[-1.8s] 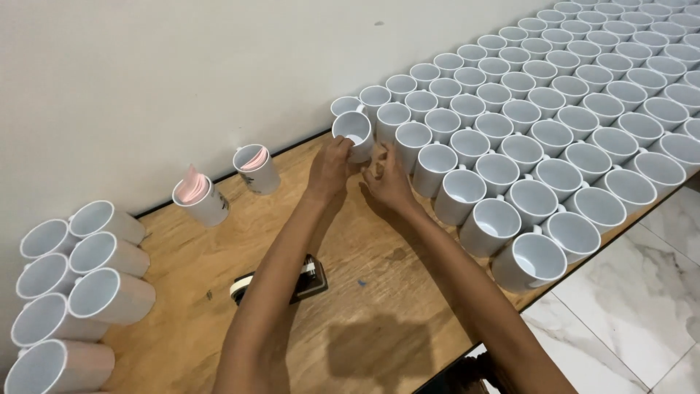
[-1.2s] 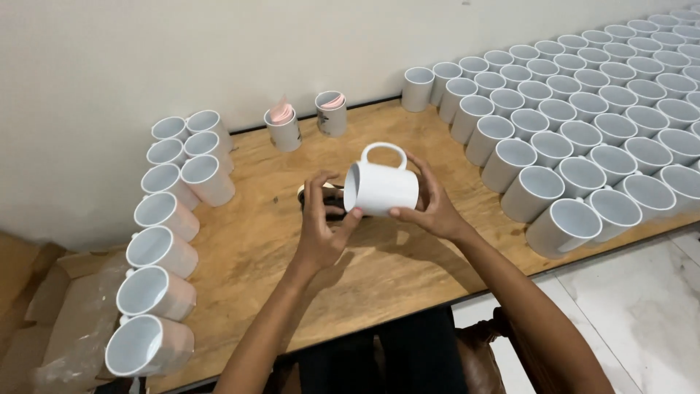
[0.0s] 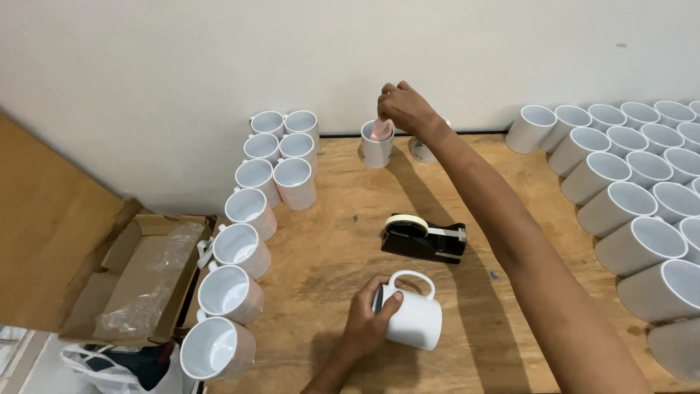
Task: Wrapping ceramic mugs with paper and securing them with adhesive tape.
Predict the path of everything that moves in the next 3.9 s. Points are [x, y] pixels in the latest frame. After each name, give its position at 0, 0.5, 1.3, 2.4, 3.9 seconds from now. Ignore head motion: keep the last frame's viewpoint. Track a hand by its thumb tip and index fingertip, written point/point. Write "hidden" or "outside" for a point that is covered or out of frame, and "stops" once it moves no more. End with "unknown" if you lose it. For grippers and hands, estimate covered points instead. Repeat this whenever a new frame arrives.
plain white ceramic mug: [409, 317] [411, 315] [418, 314] [428, 332] [436, 319]
pink paper sheet: [382, 127] [402, 170] [416, 313] [429, 349] [436, 318]
left hand: [399, 295]/[400, 290] [393, 291]/[381, 300] [408, 305]/[415, 290] [408, 350]/[417, 312] [417, 346]/[411, 290]
right hand: [392, 108]/[385, 119] [411, 146]/[387, 144] [419, 333]/[409, 316] [438, 369]/[449, 344] [451, 349]/[448, 291]

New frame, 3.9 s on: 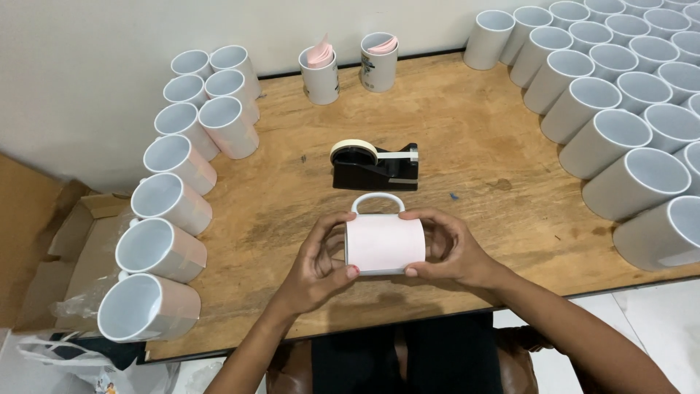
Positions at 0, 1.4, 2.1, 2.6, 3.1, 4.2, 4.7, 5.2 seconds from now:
plain white ceramic mug: [385, 245] [383, 249] [368, 237] [367, 238] [367, 238] [370, 231] [368, 232] [390, 241]
pink paper sheet: [385, 244] [383, 245] [369, 228] [370, 230] [369, 229] [375, 224] [371, 225] [388, 234]
strip of adhesive tape: hidden hidden hidden [396, 147] [423, 160] [384, 245] [382, 243] [394, 250]
left hand: [361, 274]/[354, 218] [361, 266]/[354, 220] [354, 248]/[339, 214] [356, 250]/[341, 213] [356, 248]/[341, 213] [370, 253]/[344, 217] [365, 249]/[341, 216] [374, 256]/[355, 218]
right hand: [404, 274]/[399, 215] [407, 275]/[397, 217] [417, 155]/[411, 148] [408, 140]/[412, 148] [427, 162]/[431, 148] [385, 239]/[412, 250] [396, 245]/[426, 249] [395, 246]/[415, 207]

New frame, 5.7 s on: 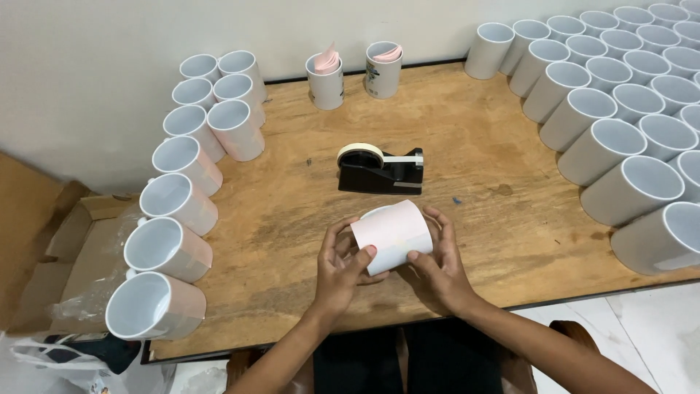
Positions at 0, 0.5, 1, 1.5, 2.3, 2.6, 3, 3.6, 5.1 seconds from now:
plain white ceramic mug: [393, 238] [400, 237] [404, 238] [406, 238] [402, 238] [406, 245] [385, 221] [373, 229] [379, 253]
pink paper sheet: [389, 227] [400, 233] [405, 235] [406, 236] [402, 236] [409, 248] [385, 225] [370, 232] [372, 256]
strip of adhesive tape: [398, 240] [413, 256] [416, 260] [420, 259] hidden hidden hidden hidden hidden
left hand: [375, 247]/[356, 218] [394, 267]/[365, 230] [400, 271]/[371, 234] [402, 273]/[371, 234] [388, 271]/[368, 227] [389, 275]/[380, 224] [358, 197]/[368, 184] [352, 198]/[364, 194] [384, 222]/[405, 223]
right hand: [408, 251]/[426, 209] [420, 250]/[431, 209] [415, 261]/[435, 209] [426, 253]/[438, 213] [454, 218]/[418, 205] [434, 215]/[406, 215] [414, 200]/[403, 195] [431, 163]/[432, 148] [433, 158]/[431, 144]

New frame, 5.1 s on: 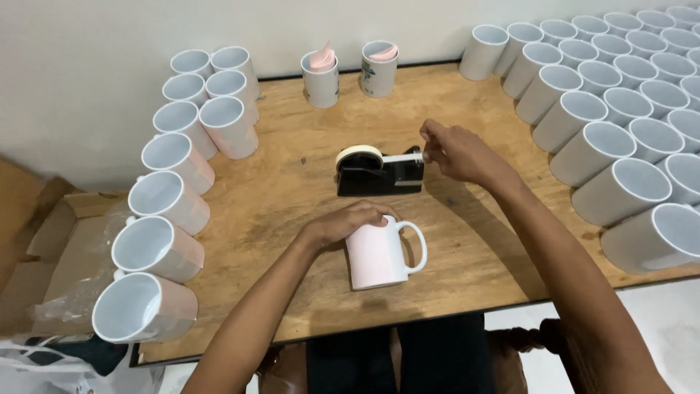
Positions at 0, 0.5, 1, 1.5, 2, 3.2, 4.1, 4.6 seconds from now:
strip of adhesive tape: [421, 155] [404, 221] [385, 233] [387, 235] [388, 237] [393, 242] stops
left hand: [382, 222]/[402, 223] [391, 225]/[408, 222] [394, 217]/[398, 231] [394, 221]/[392, 236] [392, 218]/[393, 233] [392, 223]/[409, 224] [394, 233]/[407, 223] [393, 230]/[408, 234]
right hand: [430, 159]/[428, 145] [411, 226]/[411, 215] [384, 246]/[397, 232] [383, 250]/[403, 228] [383, 249]/[408, 224] [392, 246]/[394, 223] [395, 233]/[392, 220] [396, 248]/[395, 225]

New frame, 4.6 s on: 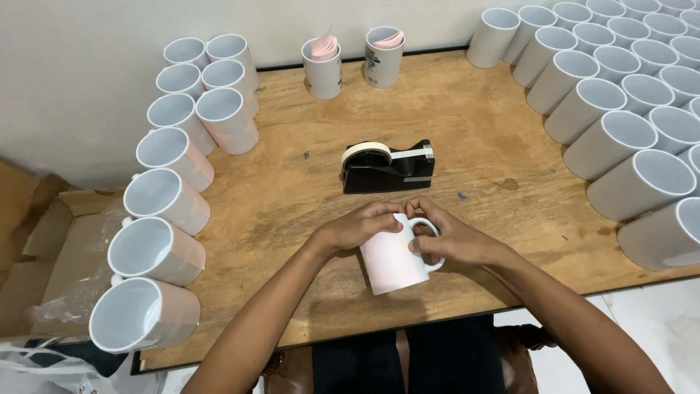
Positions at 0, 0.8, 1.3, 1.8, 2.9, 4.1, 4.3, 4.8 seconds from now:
plain white ceramic mug: [394, 256] [395, 256] [403, 219] [399, 204] [404, 234] stops
pink paper sheet: [389, 259] [391, 259] [397, 236] hidden hidden hidden hidden hidden
pink paper sheet: hidden hidden hidden hidden [385, 28] [383, 20] [383, 32] outside
strip of adhesive tape: [407, 243] [408, 241] [400, 217] hidden hidden hidden hidden hidden
left hand: [404, 229]/[419, 232] [402, 228]/[421, 228] [378, 211]/[389, 181] [367, 183]/[385, 165] [388, 225]/[398, 199] stops
right hand: [407, 247]/[405, 223] [404, 231]/[403, 219] [427, 208]/[417, 215] [412, 249]/[409, 171] [394, 2]/[386, 15] [383, 6]/[386, 5] [385, 21]/[383, 19] outside

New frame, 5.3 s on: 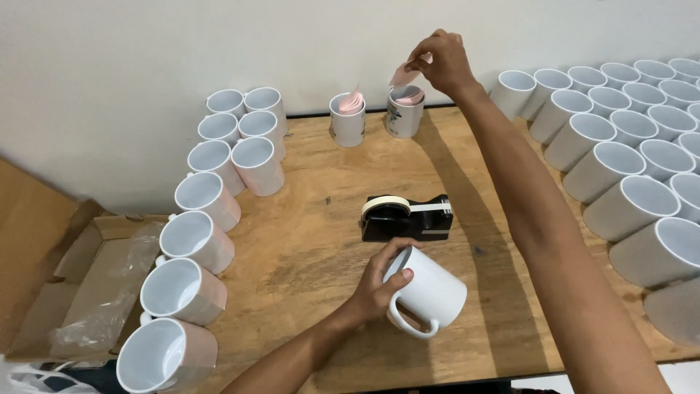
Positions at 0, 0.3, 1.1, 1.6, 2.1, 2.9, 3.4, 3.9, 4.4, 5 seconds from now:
plain white ceramic mug: [427, 288] [426, 286] [427, 284] [428, 286] [424, 280] [427, 276] [427, 276] [428, 267] [436, 267] [436, 265]
pink paper sheet: [406, 73] [409, 84] [407, 83] [420, 52] [438, 261] [439, 262] [431, 253] [431, 247] [436, 248] [437, 245]
left hand: [411, 272]/[420, 249] [409, 272]/[420, 248] [409, 270]/[421, 247] [409, 271]/[421, 242] [405, 260]/[415, 236] [411, 247]/[419, 223] [427, 251]/[420, 240] [418, 243]/[414, 242] [422, 248]/[416, 242] [417, 242]/[414, 238]
right hand: [409, 61]/[409, 61] [412, 74]/[414, 72] [406, 80]/[424, 80] [409, 116]/[414, 107] [431, 235]/[421, 231] [432, 269]/[424, 252] [436, 265]/[420, 251] [448, 248]/[435, 239] [455, 248]/[439, 240] [464, 245]/[450, 233]

